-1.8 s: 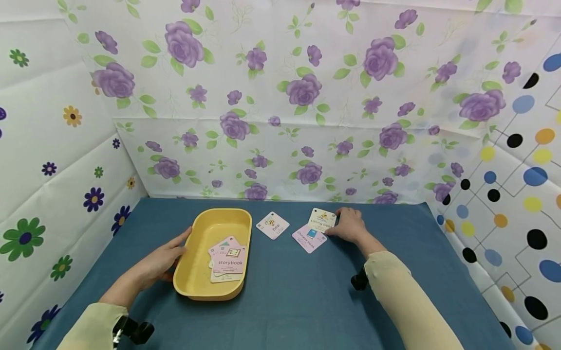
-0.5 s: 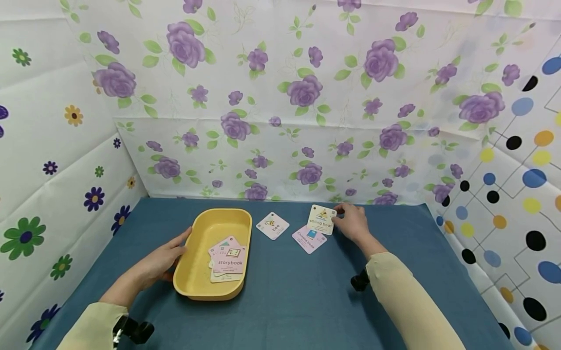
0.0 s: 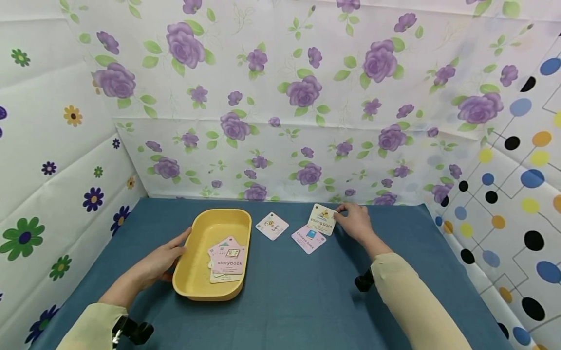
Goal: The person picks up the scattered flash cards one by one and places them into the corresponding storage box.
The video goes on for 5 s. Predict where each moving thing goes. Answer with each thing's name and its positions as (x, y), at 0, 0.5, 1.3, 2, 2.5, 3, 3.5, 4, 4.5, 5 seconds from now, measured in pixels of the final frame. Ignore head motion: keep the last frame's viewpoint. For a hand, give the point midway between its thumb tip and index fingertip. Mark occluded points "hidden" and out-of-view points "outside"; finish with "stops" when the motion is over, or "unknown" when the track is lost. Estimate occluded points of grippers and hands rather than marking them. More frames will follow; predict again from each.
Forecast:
pale yellow sailing boat flash card: (323, 219) (325, 219) (326, 221) (325, 221) (324, 220) (320, 219) (313, 218) (303, 220) (293, 222) (284, 222)
right hand: (331, 212) (334, 214) (334, 214) (335, 214) (334, 212) (331, 212) (324, 210) (313, 212) (304, 213) (296, 212)

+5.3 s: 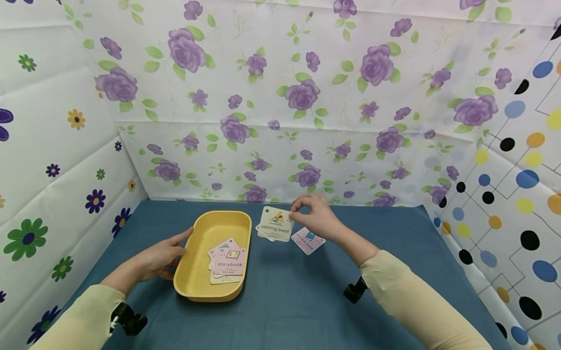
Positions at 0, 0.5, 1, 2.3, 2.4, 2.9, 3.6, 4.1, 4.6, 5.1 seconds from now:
pale yellow sailing boat flash card: (276, 224) (261, 227) (247, 229) (223, 248) (222, 251) (219, 262) (219, 273) stops
right hand: (288, 214) (272, 217) (258, 218) (234, 234) (233, 236) (228, 248) (226, 255) (226, 247) (231, 237) (249, 231)

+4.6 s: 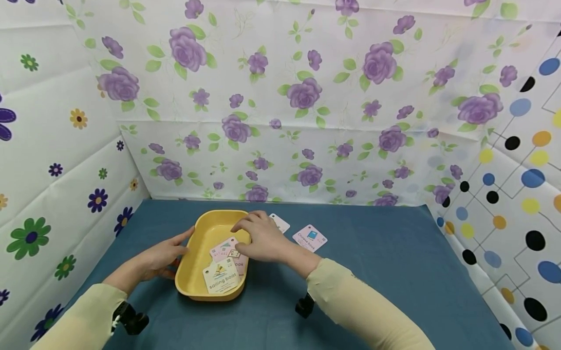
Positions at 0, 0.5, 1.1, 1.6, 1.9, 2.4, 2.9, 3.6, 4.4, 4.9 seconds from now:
right hand: (233, 237) (250, 230) (273, 217) (295, 212) (304, 214) (313, 219) (313, 229) (308, 237) (314, 240) (312, 238)

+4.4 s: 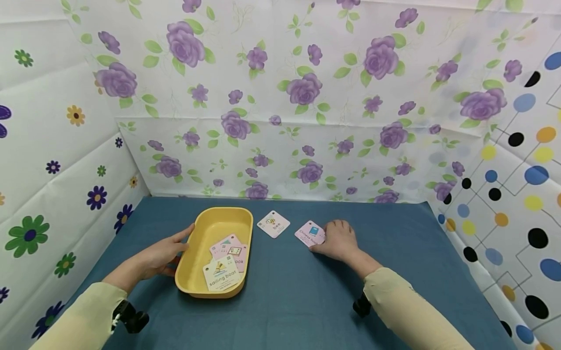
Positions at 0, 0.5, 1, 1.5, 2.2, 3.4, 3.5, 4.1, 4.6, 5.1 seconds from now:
pink flash card with blue book picture: (310, 234) (308, 234) (308, 234) (309, 233) (310, 232) (315, 226) (316, 225) (319, 219) (319, 213) (313, 210)
right hand: (314, 237) (312, 235) (315, 229) (317, 225) (319, 226) (325, 220) (326, 219) (329, 214) (329, 208) (324, 205)

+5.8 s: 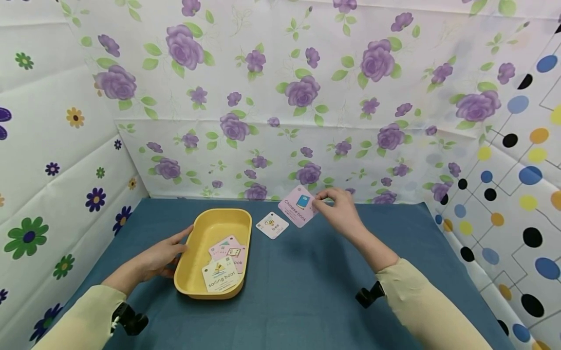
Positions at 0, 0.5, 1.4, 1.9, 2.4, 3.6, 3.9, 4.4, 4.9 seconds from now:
pink flash card with blue book picture: (299, 206) (286, 208) (258, 215) (248, 218) (243, 221) (228, 234) (228, 237) (227, 245) (226, 250)
right hand: (311, 202) (298, 204) (271, 210) (259, 212) (255, 215) (239, 224) (238, 227) (237, 235) (235, 240)

